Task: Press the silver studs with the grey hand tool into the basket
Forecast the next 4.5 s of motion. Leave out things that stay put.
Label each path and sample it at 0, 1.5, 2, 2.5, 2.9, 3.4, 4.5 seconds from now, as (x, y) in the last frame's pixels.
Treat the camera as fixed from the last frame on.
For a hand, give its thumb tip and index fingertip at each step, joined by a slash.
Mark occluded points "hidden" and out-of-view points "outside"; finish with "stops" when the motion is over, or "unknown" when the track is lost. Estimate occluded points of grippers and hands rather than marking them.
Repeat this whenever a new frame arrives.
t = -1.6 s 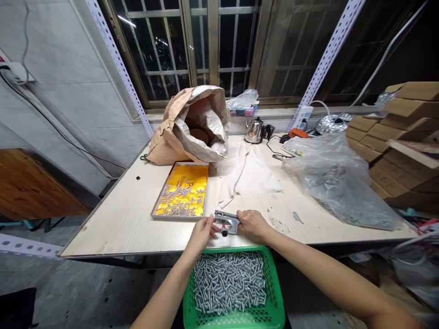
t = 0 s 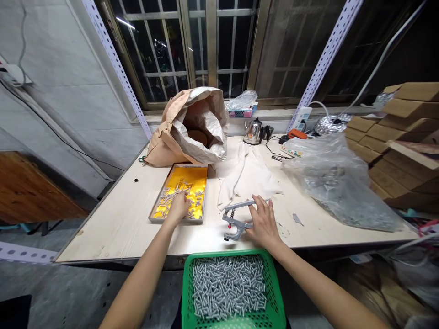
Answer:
grey hand press tool: (237, 222) (228, 228) (227, 227) (228, 231) (231, 231) (230, 228) (226, 230)
left hand: (188, 200)/(191, 197) (228, 244)/(222, 244) (227, 240)/(222, 243) (229, 249)/(225, 247) (231, 249)/(229, 245) (226, 237)/(226, 238) (219, 241)/(219, 250)
right hand: (249, 219)/(248, 204) (242, 227)/(238, 206) (242, 222)/(237, 208) (241, 225)/(238, 199) (242, 223)/(239, 198) (241, 220)/(239, 202) (240, 226)/(235, 209)

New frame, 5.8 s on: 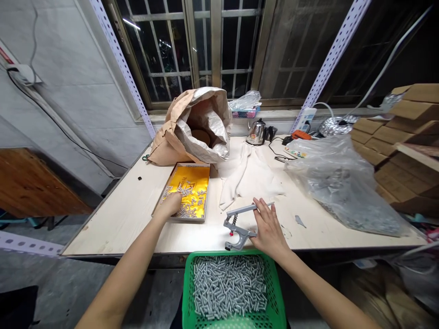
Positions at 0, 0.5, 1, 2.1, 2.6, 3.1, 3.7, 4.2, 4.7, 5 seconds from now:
grey hand press tool: (237, 228) (230, 224) (229, 229) (229, 222) (227, 225) (236, 227) (234, 222) (231, 223) stops
silver stud: hidden (218, 230) (221, 239) (225, 228) (219, 235) hidden hidden hidden hidden hidden
silver stud: hidden hidden hidden hidden hidden hidden (205, 213) (218, 227) (222, 232) (222, 235)
left hand: (179, 203)/(182, 204) (222, 229)/(219, 232) (227, 242)/(220, 245) (215, 217)/(219, 227) (222, 233)/(220, 239) (187, 207)/(189, 209) (206, 212)/(205, 213) (219, 225)/(214, 226) (225, 230)/(213, 220) (225, 233)/(213, 219)
right hand: (257, 232)/(249, 209) (245, 223)/(242, 200) (243, 228)/(239, 205) (239, 222)/(241, 221) (239, 221)/(235, 203) (250, 224)/(246, 208) (244, 219)/(242, 203) (241, 220)/(239, 202) (239, 224)/(241, 205) (237, 226)/(241, 206)

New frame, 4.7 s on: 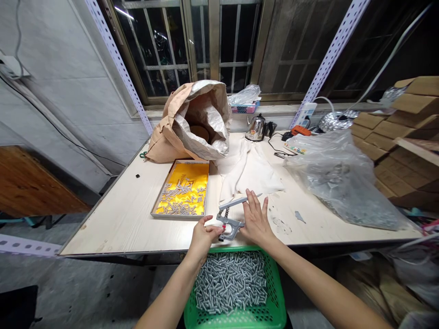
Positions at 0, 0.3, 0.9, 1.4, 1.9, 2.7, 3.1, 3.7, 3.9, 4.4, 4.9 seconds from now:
silver stud: (222, 229) (222, 231) (221, 236) (222, 237) (224, 234) (224, 236) (224, 224) (217, 233) (210, 241) hidden hidden
left hand: (226, 227)/(213, 217) (225, 230)/(213, 215) (222, 238)/(216, 217) (222, 240)/(220, 217) (231, 239)/(230, 230) (230, 238)/(220, 217) (212, 215)/(214, 217) (219, 231)/(216, 236) (214, 242)/(212, 247) (183, 201)/(182, 201) (215, 214)/(210, 213)
right hand: (240, 221)/(241, 201) (237, 222)/(241, 203) (242, 225)/(241, 203) (242, 228)/(240, 205) (245, 225)/(246, 200) (243, 220)/(241, 208) (238, 219)/(240, 219) (240, 224)/(239, 208) (249, 226)/(247, 210) (253, 227)/(252, 210) (244, 215)/(244, 197)

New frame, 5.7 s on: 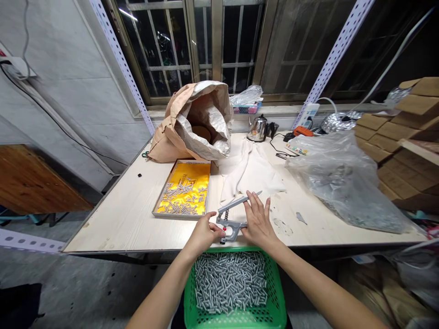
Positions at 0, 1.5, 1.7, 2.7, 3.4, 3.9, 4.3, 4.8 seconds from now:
grey hand press tool: (231, 223) (227, 224) (229, 221) (236, 215) (231, 219) (231, 221) (231, 225) (233, 226)
silver stud: hidden hidden hidden hidden (221, 225) (222, 229) (223, 232) (225, 235)
left hand: (226, 234)/(217, 213) (225, 233)/(222, 238) (214, 230)/(216, 234) (195, 201)/(194, 198) (222, 221)/(209, 208) (222, 229)/(213, 207) (223, 235)/(218, 208) (226, 238)/(221, 209)
right hand: (246, 223)/(242, 201) (238, 219)/(237, 206) (244, 220)/(241, 203) (249, 215)/(249, 199) (245, 221)/(243, 201) (246, 224)/(243, 203) (248, 227)/(242, 203) (250, 227)/(243, 203)

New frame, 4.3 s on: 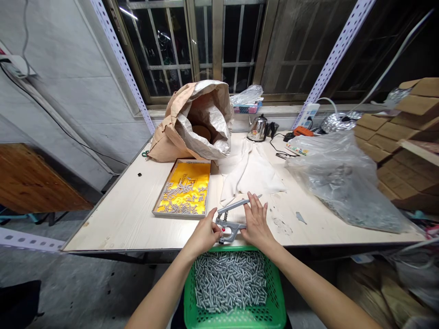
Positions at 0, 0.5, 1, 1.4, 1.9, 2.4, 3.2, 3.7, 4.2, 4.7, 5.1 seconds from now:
grey hand press tool: (231, 224) (233, 225) (233, 225) (234, 227) (233, 224) (233, 222) (232, 223) (231, 223) (227, 212) (227, 220) (227, 221)
left hand: (222, 234)/(217, 208) (225, 237)/(221, 208) (228, 238)/(223, 209) (230, 242)/(227, 213) (230, 234)/(225, 220) (227, 231)/(222, 210) (226, 233)/(220, 220) (223, 226)/(215, 219) (206, 219)/(206, 218) (219, 230)/(219, 232) (214, 232)/(216, 235)
right hand: (248, 227)/(242, 203) (250, 227)/(243, 202) (249, 226)/(243, 203) (251, 230)/(242, 208) (246, 226)/(246, 206) (244, 223)/(248, 206) (240, 225)/(245, 203) (237, 225)/(245, 213) (235, 215)/(241, 212) (237, 218)/(236, 204) (241, 225)/(240, 206)

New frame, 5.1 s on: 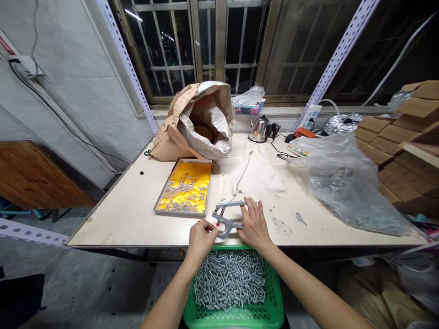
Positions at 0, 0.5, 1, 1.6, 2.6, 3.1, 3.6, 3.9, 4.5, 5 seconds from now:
grey hand press tool: (227, 220) (229, 228) (229, 243) (234, 227) (240, 222) (238, 224) (238, 225) (238, 224) (235, 213) (232, 219)
silver stud: (217, 228) (222, 239) (224, 258) hidden hidden hidden hidden hidden hidden hidden
silver stud: hidden hidden hidden hidden (213, 211) (230, 229) stops
left hand: (214, 230)/(216, 234) (220, 242)/(221, 244) (226, 261)/(224, 262) (219, 270)/(222, 275) (212, 211)/(214, 212) (232, 231)/(229, 231) (231, 234)/(229, 235) (232, 234)/(229, 236) (223, 215)/(224, 223) (232, 229)/(230, 235)
right hand: (241, 224)/(240, 205) (243, 226)/(239, 204) (242, 236)/(234, 210) (250, 228)/(246, 209) (252, 226)/(252, 207) (252, 227)/(251, 206) (253, 229)/(252, 204) (254, 226)/(250, 208) (246, 216)/(248, 215) (242, 219)/(239, 203)

